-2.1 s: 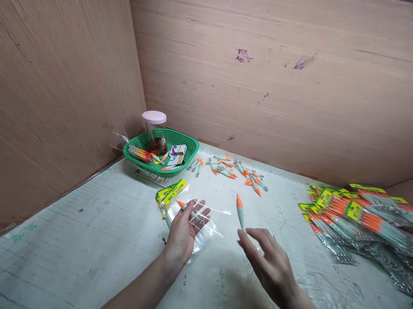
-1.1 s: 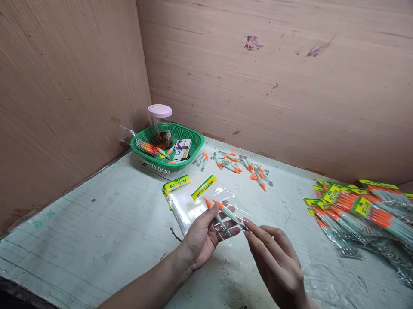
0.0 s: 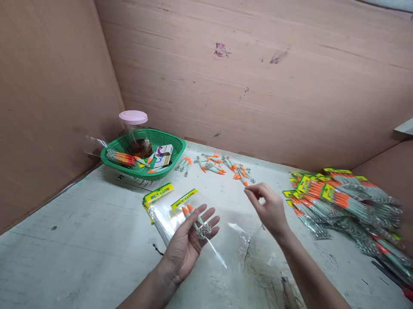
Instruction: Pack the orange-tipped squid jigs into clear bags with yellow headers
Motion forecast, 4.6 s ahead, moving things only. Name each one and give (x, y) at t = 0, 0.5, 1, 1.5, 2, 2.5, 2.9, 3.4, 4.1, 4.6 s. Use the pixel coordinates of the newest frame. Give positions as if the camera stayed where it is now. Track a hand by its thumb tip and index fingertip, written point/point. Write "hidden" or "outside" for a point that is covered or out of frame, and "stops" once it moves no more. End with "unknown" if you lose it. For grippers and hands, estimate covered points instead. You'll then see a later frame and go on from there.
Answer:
clear bag with yellow header: (195, 220) (185, 212) (187, 213) (184, 211) (189, 214) (191, 216) (192, 218) (187, 215) (188, 215) (195, 219)
orange-tipped squid jig: (192, 221) (183, 216) (184, 216) (182, 214) (185, 216) (188, 219) (190, 220) (184, 216) (186, 217) (190, 220)
orange-tipped squid jig: (197, 218) (188, 212) (188, 211) (187, 209) (191, 212) (193, 214) (196, 216) (189, 212) (191, 214) (196, 218)
orange-tipped squid jig: hidden hidden (251, 205) (243, 244) (247, 240) (257, 254) (253, 266) (234, 253) (234, 254) (226, 262)
left hand: (200, 212)/(203, 207) (191, 207)/(194, 200) (190, 207)/(196, 201) (187, 205)/(194, 200) (191, 208)/(198, 203) (194, 209)/(200, 205) (195, 210)/(202, 207) (190, 208)/(197, 203) (193, 208)/(198, 204) (197, 209)/(203, 207)
right hand: (245, 194)/(244, 196) (244, 197)/(244, 197) (260, 208)/(255, 205) (254, 238)/(246, 236) (243, 261)/(239, 253) (293, 293)/(276, 271) outside/(275, 289) (251, 282)/(240, 268) (257, 282)/(241, 272) (247, 294)/(228, 283)

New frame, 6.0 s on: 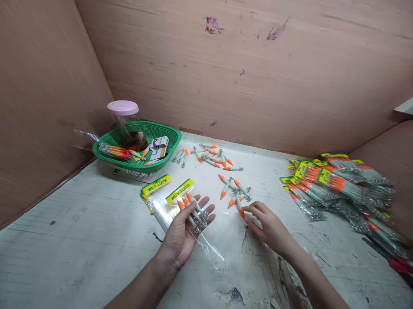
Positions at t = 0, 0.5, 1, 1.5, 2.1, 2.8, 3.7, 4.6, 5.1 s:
clear bag with yellow header: (191, 211) (185, 205) (186, 206) (193, 208) (200, 212) (201, 212) (188, 205) (185, 202) (186, 202)
orange-tipped squid jig: (187, 215) (181, 209) (182, 208) (188, 212) (196, 220) (197, 222) (185, 211) (182, 207) (182, 208)
orange-tipped squid jig: (192, 211) (186, 205) (187, 205) (194, 209) (202, 216) (203, 217) (190, 206) (186, 203) (186, 204)
orange-tipped squid jig: (196, 206) (190, 200) (190, 199) (198, 204) (206, 211) (207, 213) (192, 200) stops
orange-tipped squid jig: (239, 207) (239, 218) (242, 223) (231, 218) (214, 211) (212, 209) (196, 196) (192, 193) (192, 193)
orange-tipped squid jig: hidden hidden hidden hidden hidden hidden (249, 200) (231, 235) (220, 245)
orange-tipped squid jig: hidden hidden hidden hidden hidden hidden (239, 210) (237, 222) (237, 222)
left hand: (196, 202)/(197, 196) (190, 197)/(192, 192) (191, 198)/(192, 192) (199, 202)/(200, 196) (207, 208)/(210, 201) (207, 208)/(209, 201) (194, 199)/(196, 191) stops
right hand: (248, 215)/(243, 210) (247, 210)/(240, 211) (248, 244)/(237, 235) unknown

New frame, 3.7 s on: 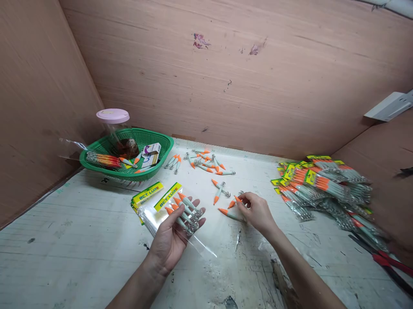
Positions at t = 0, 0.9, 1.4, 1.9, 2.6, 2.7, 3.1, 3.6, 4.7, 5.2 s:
clear bag with yellow header: (181, 213) (178, 210) (178, 210) (176, 209) (179, 211) (181, 212) (190, 218) (197, 223) (202, 228) (215, 251)
orange-tipped squid jig: (177, 219) (174, 216) (174, 216) (172, 214) (175, 217) (177, 218) (185, 225) (189, 229) (195, 235) hidden
orange-tipped squid jig: (182, 214) (179, 211) (178, 212) (176, 210) (179, 213) (182, 213) (190, 221) (195, 225) (201, 232) hidden
orange-tipped squid jig: (185, 208) (181, 205) (182, 206) (179, 204) (183, 207) (186, 208) (194, 216) (199, 219) (205, 227) hidden
orange-tipped squid jig: (188, 203) (185, 200) (185, 201) (182, 199) (186, 202) (189, 204) (198, 210) (204, 215) (210, 222) hidden
orange-tipped squid jig: (241, 204) (225, 242) (213, 252) (227, 254) (221, 239) (220, 237) (217, 228) (218, 225) (220, 226) (228, 257)
orange-tipped squid jig: (232, 215) (230, 227) stops
left hand: (186, 206)/(188, 198) (182, 205)/(187, 197) (183, 205)/(186, 197) (181, 204)/(184, 196) (186, 206)/(188, 197) (188, 207)/(191, 198) (196, 213)/(200, 204) (201, 217)/(206, 210) (210, 225)/(215, 221) (215, 269)/(211, 229)
right hand: (240, 199)/(239, 202) (241, 267)/(227, 257) (223, 280)/(213, 264) (241, 297)/(233, 278) unknown

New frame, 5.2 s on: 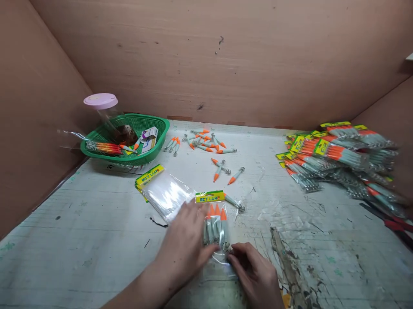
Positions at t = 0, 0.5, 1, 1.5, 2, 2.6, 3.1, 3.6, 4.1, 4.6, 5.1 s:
left hand: (212, 236)/(208, 204) (221, 249)/(229, 219) (222, 244)/(233, 226) (222, 246)/(237, 230) (225, 246)/(237, 230) (226, 246)/(236, 229) (225, 255)/(236, 227) (220, 251)/(232, 223) (218, 256)/(232, 222) (220, 254)/(233, 224) (211, 247)/(218, 218)
right hand: (232, 258)/(230, 255) (236, 255)/(235, 252) (235, 252)/(235, 257) (238, 258)/(233, 260) (240, 262)/(232, 257) (244, 265)/(235, 251) (241, 252)/(235, 250) (237, 249)/(230, 249) (231, 248)/(229, 245) (231, 247)/(228, 244) (232, 251)/(226, 251)

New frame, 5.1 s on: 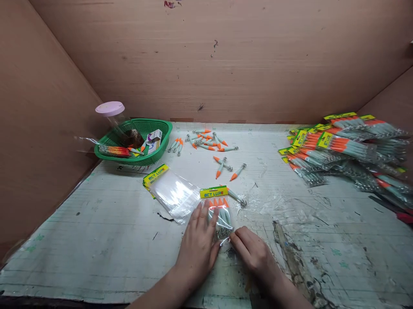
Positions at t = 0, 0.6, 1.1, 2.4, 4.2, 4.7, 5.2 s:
clear bag with yellow header: (217, 215) (217, 215) (216, 213) (222, 231) hidden hidden hidden
orange-tipped squid jig: (235, 197) (235, 197) (235, 197) (235, 197) (235, 197) (229, 195) (222, 197)
clear bag with yellow header: (171, 192) (171, 192) (171, 192) (171, 192) (167, 192) (176, 182) (176, 180)
left hand: (214, 238)/(220, 211) (209, 245)/(202, 226) (201, 247)/(200, 229) (206, 248)/(206, 260) (155, 195)/(150, 193) (185, 177)/(185, 175) (183, 179)/(181, 182)
right hand: (233, 240)/(227, 241) (214, 258)/(209, 262) (300, 230)/(293, 229) (236, 247)/(240, 259) (257, 202)/(255, 203) (241, 206)/(233, 199) (236, 212)/(225, 206)

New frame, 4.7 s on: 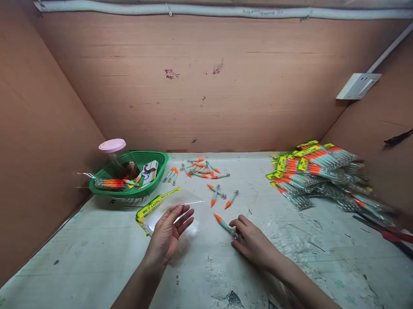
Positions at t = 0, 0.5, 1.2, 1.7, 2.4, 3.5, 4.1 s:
orange-tipped squid jig: (225, 225) (218, 227) (203, 243) (201, 236) (199, 225) (194, 230) (181, 226)
clear bag with yellow header: (172, 215) (172, 213) (179, 222) (184, 220) (196, 220) (199, 225) (187, 228)
left hand: (181, 209)/(181, 207) (178, 211)/(177, 214) (183, 210)/(182, 216) (191, 216)/(192, 215) (188, 216)/(198, 209) (199, 224)/(207, 217) (182, 216)/(188, 209)
right hand: (237, 237)/(229, 229) (233, 245)/(222, 238) (222, 270)/(209, 259) (215, 263)/(203, 253) (220, 254)/(208, 245) (209, 254)/(199, 245) (233, 196)/(231, 194)

